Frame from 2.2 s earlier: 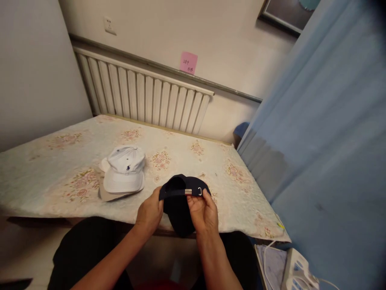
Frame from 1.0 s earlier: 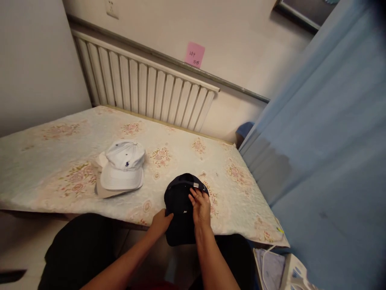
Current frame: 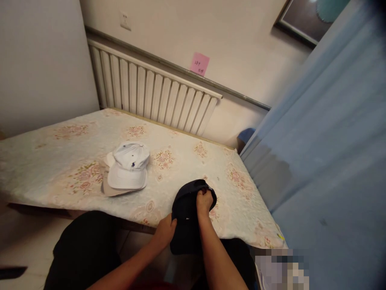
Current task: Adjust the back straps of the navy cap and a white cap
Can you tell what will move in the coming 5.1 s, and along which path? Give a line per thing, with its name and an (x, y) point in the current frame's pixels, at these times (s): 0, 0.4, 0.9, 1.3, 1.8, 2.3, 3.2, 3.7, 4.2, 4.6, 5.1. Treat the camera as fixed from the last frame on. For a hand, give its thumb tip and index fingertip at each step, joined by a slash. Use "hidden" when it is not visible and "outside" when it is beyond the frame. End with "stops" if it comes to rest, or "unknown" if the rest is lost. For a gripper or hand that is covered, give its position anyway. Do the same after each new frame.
navy baseball cap: (188, 213) (190, 218) (195, 218) (191, 218) (193, 213) (194, 210) (191, 200) (182, 228) (185, 227) (185, 230) (185, 238)
left hand: (174, 218)/(179, 216) (175, 222)/(179, 220) (176, 222)/(180, 221) (174, 221)/(177, 220) (174, 221)/(177, 222) (176, 226)/(179, 222) (164, 210)/(174, 213) (162, 212)/(170, 209) (160, 214)/(170, 210) (158, 216)/(168, 208) (160, 215)/(171, 210)
right hand: (201, 191)/(201, 188) (196, 192)/(194, 188) (182, 201)/(176, 202) (181, 204)/(176, 201) (173, 211)/(174, 199) (178, 204)/(173, 203) (213, 191)/(211, 183) (203, 203)/(199, 199) (208, 202)/(200, 200) (210, 205)/(205, 200) (208, 206)/(204, 203)

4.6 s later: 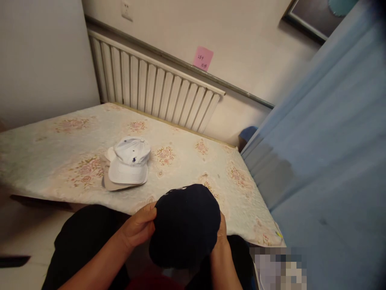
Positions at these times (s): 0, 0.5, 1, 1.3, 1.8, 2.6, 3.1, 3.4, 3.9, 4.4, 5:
navy baseball cap: (185, 226) (185, 234) (191, 237) (188, 242) (181, 250) (178, 254) (179, 249) (179, 243) (179, 235) (178, 233) (176, 238)
left hand: (159, 211)/(169, 204) (161, 211)/(172, 206) (179, 209)/(190, 207) (175, 211)/(186, 209) (177, 218)/(177, 224) (180, 223)/(170, 230) (193, 210)/(183, 214) (186, 212)/(178, 214) (181, 208)/(177, 213) (176, 213)/(173, 217) (172, 219)/(166, 218)
right hand: (210, 202)/(206, 197) (209, 203)/(205, 200) (212, 203)/(207, 206) (212, 207)/(207, 209) (204, 213)/(201, 214) (197, 222)/(195, 221) (189, 211)/(191, 216) (188, 206)/(191, 211) (187, 201)/(189, 207) (192, 202)/(195, 208) (183, 214)/(187, 216)

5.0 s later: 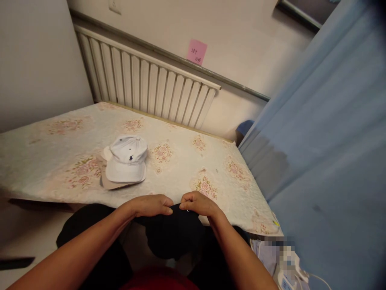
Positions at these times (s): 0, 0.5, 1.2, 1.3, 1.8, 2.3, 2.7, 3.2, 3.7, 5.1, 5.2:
navy baseball cap: (175, 231) (180, 235) (177, 206) (177, 202) (176, 193) (183, 190) (202, 166) (204, 155) (202, 158) stops
left hand: (170, 214)/(164, 213) (168, 214)/(163, 217) (160, 193)/(165, 188) (161, 191)/(164, 186) (161, 186)/(162, 182) (165, 176)/(169, 176) (168, 187)/(169, 182) (166, 185)/(167, 181) stops
right hand: (180, 208)/(185, 210) (188, 203)/(189, 207) (207, 186)/(203, 182) (204, 187)/(200, 183) (194, 211)/(190, 201) (199, 205)/(198, 195) (210, 180)/(211, 174) (208, 165)/(210, 161) (209, 168)/(209, 165) (204, 178)/(203, 176) (204, 179)/(203, 177)

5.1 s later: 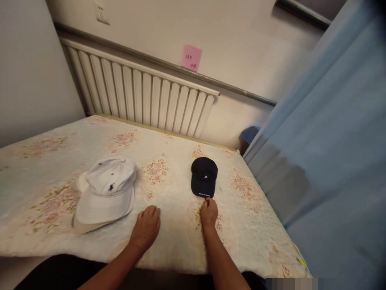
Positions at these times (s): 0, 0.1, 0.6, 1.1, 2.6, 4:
left hand: (158, 217)/(161, 213) (157, 218)/(161, 214) (154, 221)/(160, 216) (112, 208)/(111, 196) (106, 202)/(82, 201) (100, 205)/(79, 202)
right hand: (206, 202)/(206, 199) (207, 204)/(205, 200) (190, 225)/(188, 219) (191, 225)/(187, 221) stops

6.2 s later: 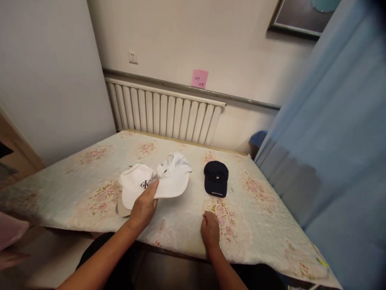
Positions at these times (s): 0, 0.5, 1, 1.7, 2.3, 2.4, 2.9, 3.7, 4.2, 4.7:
white cap with polo player logo: (173, 176) (185, 211) (187, 217) (179, 227) (176, 232) (177, 233) (177, 226) (182, 213) (177, 205) (176, 203)
left hand: (155, 195)/(158, 181) (165, 235)/(173, 218) (163, 244)/(171, 226) (163, 220)/(179, 218) (167, 219)/(182, 223) (169, 221)/(182, 223) (174, 218)/(178, 208) (182, 222)/(183, 204) (182, 210)/(185, 204) (181, 204)/(184, 200)
right hand: (205, 219)/(203, 217) (198, 210)/(192, 206) (198, 219)/(196, 207) (197, 227)/(193, 216) (192, 230)/(188, 222) (192, 231)/(185, 222) (189, 230)/(188, 223) (178, 248)/(183, 223) (188, 247)/(185, 223) (191, 239)/(194, 217)

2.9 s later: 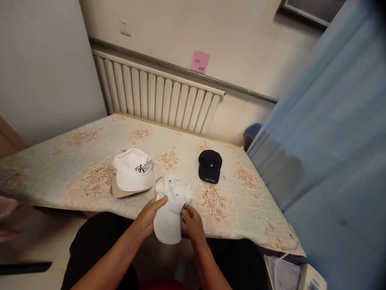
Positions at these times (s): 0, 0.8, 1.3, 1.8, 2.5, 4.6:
white cap with polo player logo: (172, 206) (177, 195) (173, 187) (172, 186) (176, 186) (181, 208)
left hand: (169, 199)/(173, 190) (177, 202)/(177, 187) (178, 192)/(180, 186) (177, 187)/(179, 183) (174, 181)/(177, 174) (170, 192)/(170, 190)
right hand: (182, 210)/(182, 205) (172, 225)/(178, 204) (181, 224)/(180, 203) (184, 218)/(188, 199) (190, 214)/(193, 194) (199, 193)/(198, 183)

